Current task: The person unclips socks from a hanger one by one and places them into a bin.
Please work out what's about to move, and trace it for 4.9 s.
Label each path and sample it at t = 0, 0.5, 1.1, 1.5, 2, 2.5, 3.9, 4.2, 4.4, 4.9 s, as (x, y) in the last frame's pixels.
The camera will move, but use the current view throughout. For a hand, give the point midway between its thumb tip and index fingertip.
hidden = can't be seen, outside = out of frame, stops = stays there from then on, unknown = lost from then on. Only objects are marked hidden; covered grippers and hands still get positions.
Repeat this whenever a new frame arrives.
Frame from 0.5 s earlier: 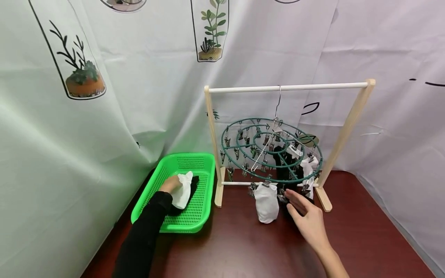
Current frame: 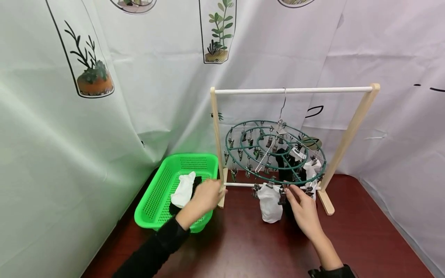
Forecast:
white sock: (270, 203) (270, 203) (263, 209) (263, 216) (263, 212) (245, 211) (188, 188) stops
left hand: (223, 193) (264, 204) (272, 198) (269, 205) (269, 204) (250, 200) (190, 176) (187, 179) (187, 181) (186, 173)
right hand: (290, 189) (277, 181) (266, 179) (268, 180) (269, 179) (270, 181) (278, 177) stops

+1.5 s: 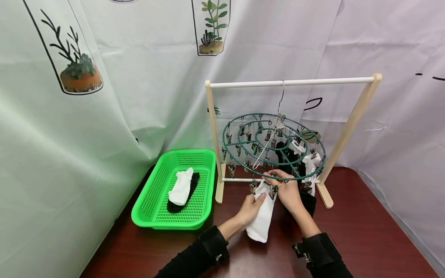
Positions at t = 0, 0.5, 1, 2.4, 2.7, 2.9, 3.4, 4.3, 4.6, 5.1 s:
white sock: (261, 216) (261, 212) (244, 209) (186, 186) stops
left hand: (269, 201) (268, 200) (249, 197) (188, 172) (185, 176) (185, 178) (184, 170) (301, 180) (293, 181) (278, 178)
right hand: (267, 176) (268, 175) (268, 176) (277, 173) (275, 173) (275, 173) (277, 173) (320, 194) (322, 195) (313, 197)

